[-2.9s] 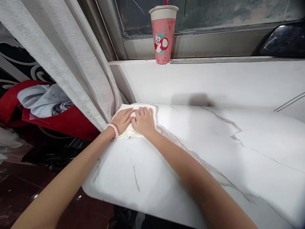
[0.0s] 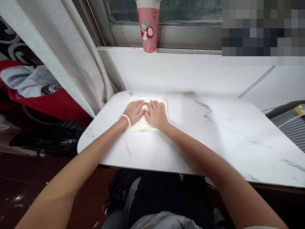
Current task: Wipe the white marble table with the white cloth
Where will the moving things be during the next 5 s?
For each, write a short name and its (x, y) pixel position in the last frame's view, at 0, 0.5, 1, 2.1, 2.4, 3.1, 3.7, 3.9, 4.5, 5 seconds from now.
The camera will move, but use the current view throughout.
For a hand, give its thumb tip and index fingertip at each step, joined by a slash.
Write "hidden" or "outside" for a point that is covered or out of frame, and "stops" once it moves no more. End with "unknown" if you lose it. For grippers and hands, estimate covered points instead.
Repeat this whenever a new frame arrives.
white cloth: (145, 114) (147, 148) (171, 151) (178, 102) (181, 101) (180, 102) stops
left hand: (144, 110)/(146, 104) (146, 141)/(148, 129) (172, 144)/(171, 130) (178, 96)/(179, 92) (178, 95)/(178, 91) (178, 96)/(178, 92) stops
right hand: (147, 110)/(147, 104) (148, 145)/(147, 130) (175, 147)/(169, 131) (181, 97)/(177, 93) (220, 60)/(227, 47) (185, 94)/(180, 92) (189, 91)/(184, 88) (224, 65)/(224, 58) (243, 51)/(242, 49) (244, 51)/(243, 48)

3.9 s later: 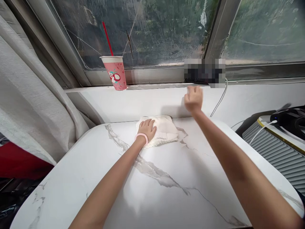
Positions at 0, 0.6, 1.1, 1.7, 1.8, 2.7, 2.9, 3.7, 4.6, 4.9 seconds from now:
white cloth: (158, 131) (159, 131) (158, 131) (158, 130) (158, 131) (162, 194) (173, 203) (168, 131) (190, 133) (198, 149)
right hand: (186, 96)/(185, 90) (198, 84)/(197, 82) (199, 84)/(198, 81) (183, 96)/(179, 92) (171, 108)/(167, 107) (166, 183)/(164, 163) (177, 188)/(173, 176) (171, 123)/(167, 121) (195, 127)/(191, 123) (203, 141)/(197, 134)

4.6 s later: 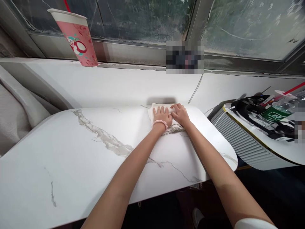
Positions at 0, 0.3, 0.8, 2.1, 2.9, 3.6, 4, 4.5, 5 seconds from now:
white cloth: (168, 118) (174, 132) (185, 156) (154, 119) (149, 115) (140, 180) (127, 144) (120, 118) (121, 114)
left hand: (170, 114)/(166, 109) (176, 127)/(171, 118) (189, 153)/(181, 138) (153, 114)/(153, 108) (148, 109)/(148, 104) (141, 171)/(143, 151) (126, 137)/(128, 126) (119, 111)/(120, 106) (118, 107)/(120, 103)
right hand: (173, 112)/(170, 109) (178, 124)/(174, 118) (190, 147)/(183, 139) (156, 111)/(154, 109) (151, 107)/(149, 105) (146, 166)/(141, 156) (128, 134)/(127, 126) (121, 109)/(119, 106) (123, 105)/(122, 103)

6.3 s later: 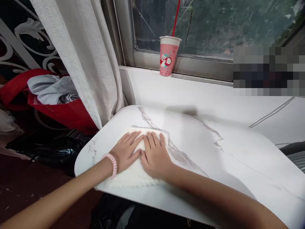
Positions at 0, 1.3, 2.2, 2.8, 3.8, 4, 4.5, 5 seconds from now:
white cloth: (138, 158) (134, 115) (113, 174) (135, 124) (150, 120) (151, 126) (156, 175) (169, 156)
left hand: (140, 148)/(143, 136) (134, 110)/(138, 107) (107, 189)/(118, 165) (135, 118)/(137, 112) (150, 115)/(152, 110) (150, 121)/(151, 115) (155, 167)/(160, 148) (168, 148)/(168, 136)
right hand: (142, 151)/(143, 136) (135, 111)/(138, 106) (115, 181)/(119, 155) (138, 118)/(138, 113) (153, 115)/(153, 110) (154, 122)/(153, 115) (159, 170)/(157, 150) (172, 149)/(167, 138)

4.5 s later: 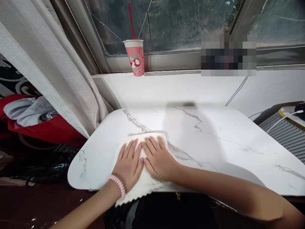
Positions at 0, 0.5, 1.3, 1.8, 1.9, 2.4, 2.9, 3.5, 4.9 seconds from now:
white cloth: (142, 165) (154, 147) (158, 114) (161, 119) (163, 123) (169, 159) (177, 170) (176, 118) (202, 160)
left hand: (141, 159)/(144, 142) (152, 140)/(152, 130) (158, 108)/(158, 105) (160, 115)/(160, 110) (161, 118)/(161, 113) (170, 152)/(166, 139) (177, 160)/(172, 144) (175, 112)/(174, 107) (204, 153)/(198, 137)
right hand: (144, 160)/(141, 144) (155, 140)/(150, 132) (161, 108)/(158, 106) (164, 116)/(161, 111) (165, 118)/(162, 113) (172, 153)/(166, 139) (177, 162)/(171, 145) (177, 112)/(175, 108) (206, 153)/(198, 137)

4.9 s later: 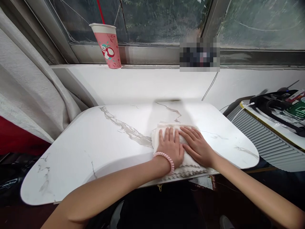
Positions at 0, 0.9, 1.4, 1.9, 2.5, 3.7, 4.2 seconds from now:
white cloth: (180, 151) (177, 113) (177, 110) (182, 120) (195, 152) (159, 113) (156, 109)
left hand: (182, 144)/(177, 131) (178, 106)/(175, 102) (177, 103)/(175, 100) (184, 115)/(179, 109) (200, 148)/(192, 133) (159, 108)/(159, 104) (154, 104)/(155, 100)
right hand: (183, 145)/(176, 130) (180, 105)/(176, 102) (179, 103)/(177, 99) (186, 114)/(182, 108) (200, 146)/(193, 134) (161, 108)/(158, 105) (157, 103)/(155, 101)

